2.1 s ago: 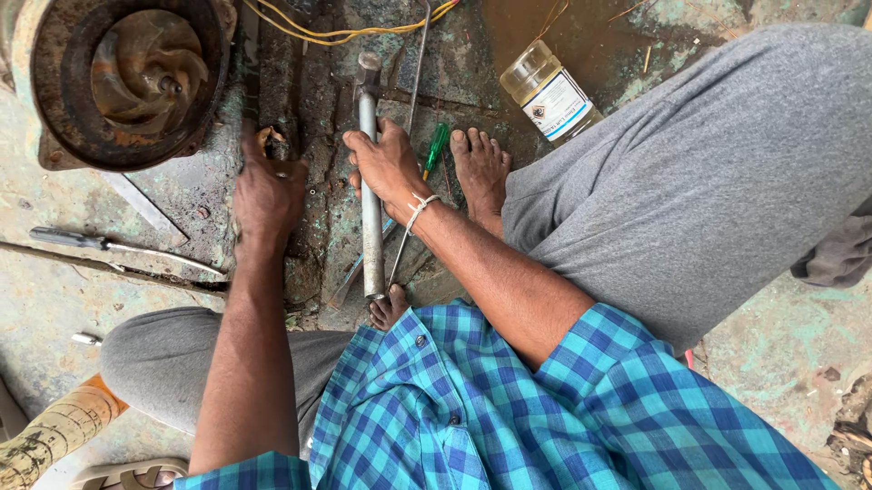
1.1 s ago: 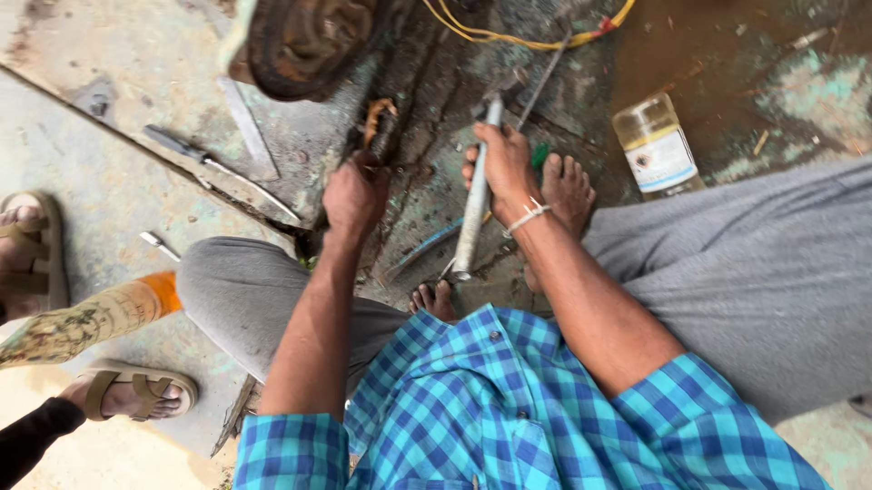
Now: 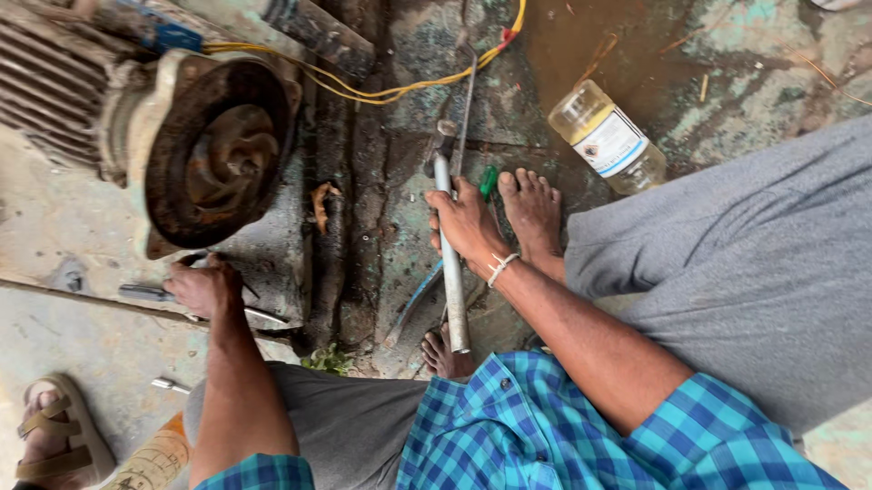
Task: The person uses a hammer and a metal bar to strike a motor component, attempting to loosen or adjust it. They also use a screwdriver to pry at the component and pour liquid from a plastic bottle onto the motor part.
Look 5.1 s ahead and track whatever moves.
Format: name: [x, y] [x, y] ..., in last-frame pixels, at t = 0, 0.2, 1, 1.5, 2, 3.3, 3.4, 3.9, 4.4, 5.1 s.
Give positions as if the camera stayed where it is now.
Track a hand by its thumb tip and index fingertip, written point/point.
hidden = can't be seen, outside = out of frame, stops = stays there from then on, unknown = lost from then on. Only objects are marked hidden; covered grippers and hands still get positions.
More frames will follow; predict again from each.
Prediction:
hammer with silver metal handle: [448, 231] [448, 232] [437, 231] [478, 219] [468, 231] [509, 196] [499, 199] [492, 209] [476, 208] [473, 220]
flat metal bar: [229, 274] [225, 272] [144, 273] [341, 162] [341, 149] [338, 144] stops
left hand: [212, 243]/[161, 253] [216, 248]/[165, 259] [114, 235]/[112, 237] [379, 157]/[380, 130] [373, 145]/[378, 136] [370, 142]/[376, 134] [369, 134]/[375, 128] [368, 110]/[368, 122] [359, 113]/[361, 119] [362, 125]/[365, 118]
right hand: [429, 193]/[433, 191] [428, 194]/[433, 193] [419, 183]/[418, 184] [468, 154]/[469, 165] [468, 166]/[456, 176] [556, 120]/[532, 134] [538, 127]/[514, 143] [505, 142]/[490, 155] [488, 142]/[469, 160] [480, 149]/[468, 167]

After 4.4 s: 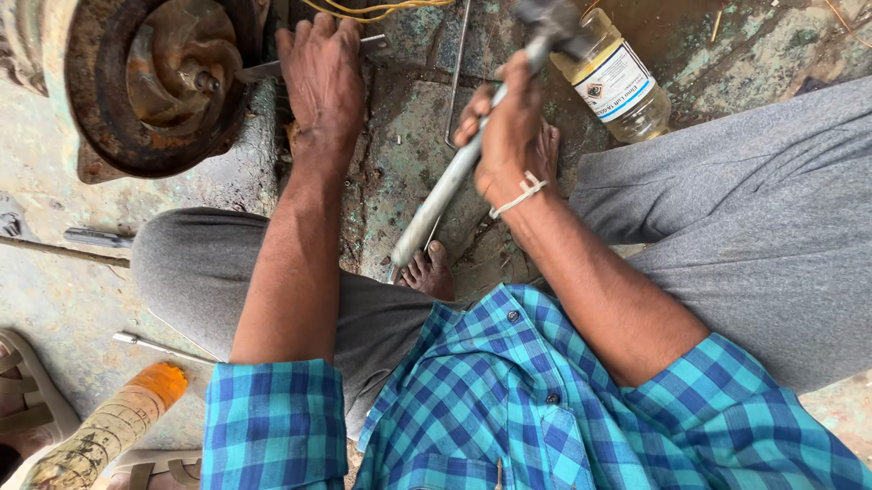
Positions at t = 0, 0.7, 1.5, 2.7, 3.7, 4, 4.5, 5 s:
hammer with silver metal handle: [477, 139] [473, 152] [445, 167] [437, 177] [445, 172] [422, 194] [425, 203] [449, 172]
flat metal bar: [311, 59] [314, 60] [293, 85] [305, 89] [292, 101] [281, 105] [277, 115] [315, 74]
left hand: [344, 24]/[346, 34] [346, 42]/[349, 34] [321, 63]/[324, 49] [339, 80]/[346, 74] [314, 91]/[322, 81] [301, 96]/[310, 83] [307, 94]/[313, 85] [355, 63]/[358, 55]
right hand: [495, 58]/[472, 82] [486, 66]/[470, 90] [422, 94]/[416, 121] [432, 98]/[424, 124] [446, 98]/[435, 123] [395, 127]/[393, 154] [407, 128]/[402, 156] [457, 88]/[442, 116]

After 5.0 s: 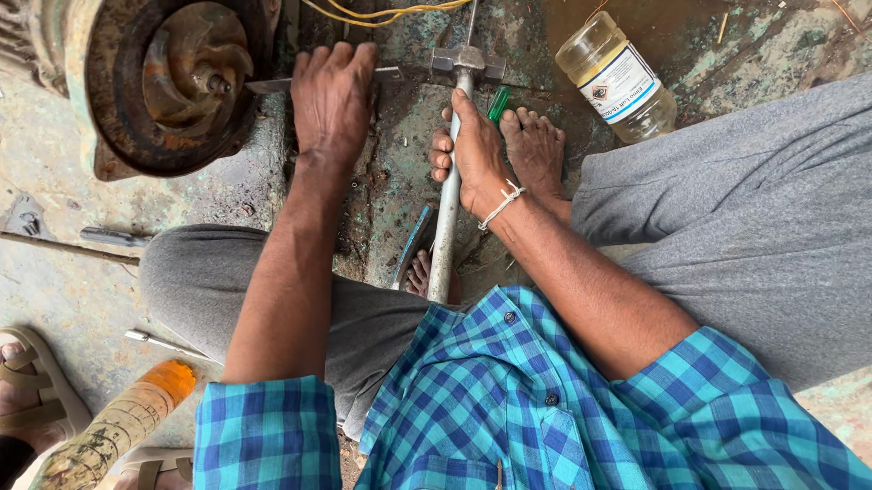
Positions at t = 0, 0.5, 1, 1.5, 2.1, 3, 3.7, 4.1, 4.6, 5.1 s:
hammer with silver metal handle: [452, 174] [454, 166] [429, 171] [431, 172] [441, 155] [444, 154] [466, 125] [442, 140] [441, 126] [422, 135]
flat metal bar: [323, 79] [329, 47] [319, 65] [320, 73] [309, 72] hidden outside [316, 22] [304, 25] [298, 19]
left hand: [361, 68]/[365, 60] [376, 35]/[380, 20] [355, 53]/[361, 54] [361, 48]/[356, 61] [340, 55]/[344, 51] outside [298, 19]/[317, 11] [313, 35]/[324, 36] [296, 40]/[305, 37] [277, 32]/[287, 24]
right hand: [460, 91]/[446, 119] [464, 82]/[449, 111] [430, 77]/[417, 108] [425, 93]/[415, 122] [448, 78]/[433, 103] [454, 67]/[437, 96] [508, 8]/[477, 42] [438, 35]/[422, 70] [450, 15]/[432, 47] [397, 53]/[393, 73]

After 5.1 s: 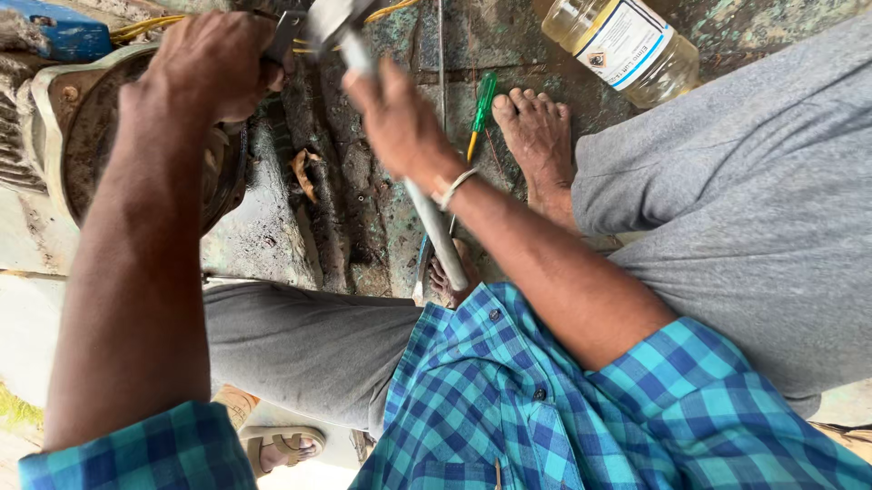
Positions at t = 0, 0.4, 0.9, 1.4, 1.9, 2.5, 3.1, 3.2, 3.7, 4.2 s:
hammer with silver metal handle: [401, 147] [443, 113] [436, 104] [420, 94] [395, 112] [412, 113] [438, 86] [439, 80] [471, 55] [457, 13]
flat metal bar: [268, 57] [282, 60] [270, 64] [256, 46] [246, 57] [266, 62] [274, 70] [276, 69] [350, 121] [329, 59]
left hand: [252, 76]/[261, 63] [285, 67]/[288, 62] [281, 71]/[283, 56] [264, 49]/[265, 32] [256, 60]/[246, 26] [268, 67]/[264, 47] [280, 75]/[281, 55] [276, 75]/[278, 61] [381, 105]/[379, 121] [348, 45]/[346, 26]
right hand: [355, 78]/[362, 91] [429, 3]/[423, 21] [412, 11]/[411, 11] outside/[387, 8] [349, 40]/[358, 22] [370, 61]/[374, 36] outside/[410, 4] outside outside outside

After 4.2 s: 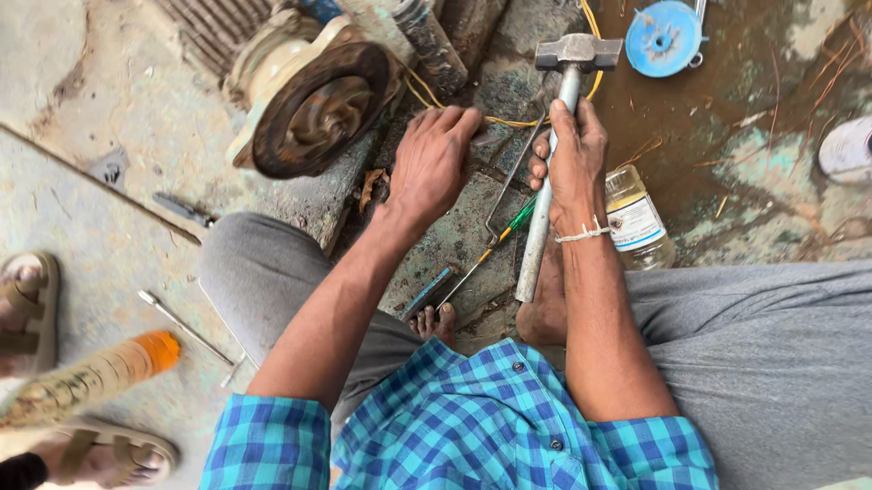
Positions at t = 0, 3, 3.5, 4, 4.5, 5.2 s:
hammer with silver metal handle: [552, 166] [405, 13] [412, 9] [256, 184] [224, 191] [364, 108]
flat metal bar: [443, 139] hidden [282, 142] [294, 111] [281, 96] [370, 147]
left hand: [464, 139]/[471, 127] [219, 193]/[208, 205] [288, 127]/[273, 130] [304, 95]/[287, 90] [300, 97]/[286, 94] [360, 133]/[353, 112]
right hand: [558, 103]/[550, 111] [335, 88]/[330, 43] [360, 68]/[359, 22] [251, 191]/[188, 185] [238, 197]/[165, 198] [350, 147]/[296, 127]

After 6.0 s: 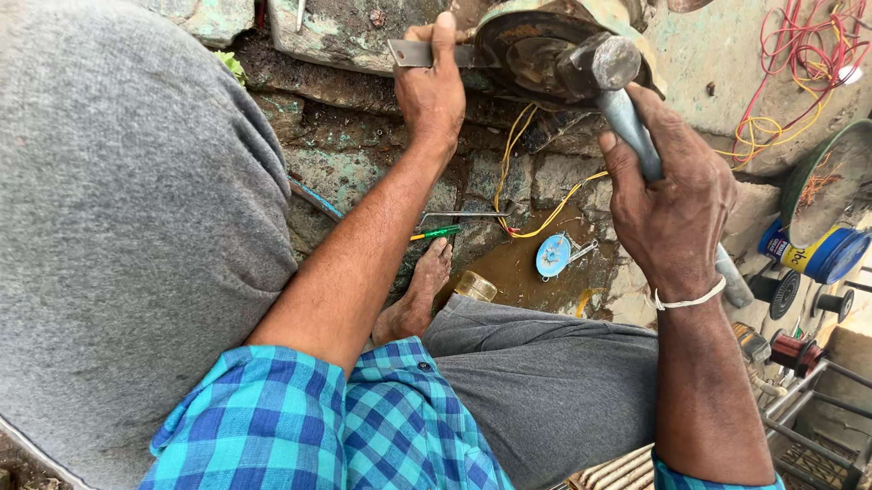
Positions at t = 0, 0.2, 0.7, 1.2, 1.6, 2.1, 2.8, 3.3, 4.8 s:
hammer with silver metal handle: [657, 170] [650, 179] [636, 211] [586, 199] [589, 201] [603, 217] [595, 212] [590, 222] [598, 244]
flat metal bar: [443, 54] [442, 57] [425, 59] [407, 52] [449, 71] [433, 106] [479, 120] [447, 104] [375, 39]
left hand: [444, 27]/[447, 47] [467, 34]/[441, 43] [440, 22]/[433, 39] [431, 28]/[411, 28] [445, 46]/[452, 62] [428, 109]/[418, 106] [476, 126]/[477, 110] [454, 101]/[461, 100] [366, 64]/[362, 37]
right hand: [610, 139]/[634, 93] [597, 147]/[616, 101] [568, 178]/[587, 140] [538, 179]/[555, 143] [537, 180]/[552, 149] [543, 197]/[567, 167] [530, 202]/[544, 190] [521, 215]/[532, 202] [516, 230]/[538, 224]

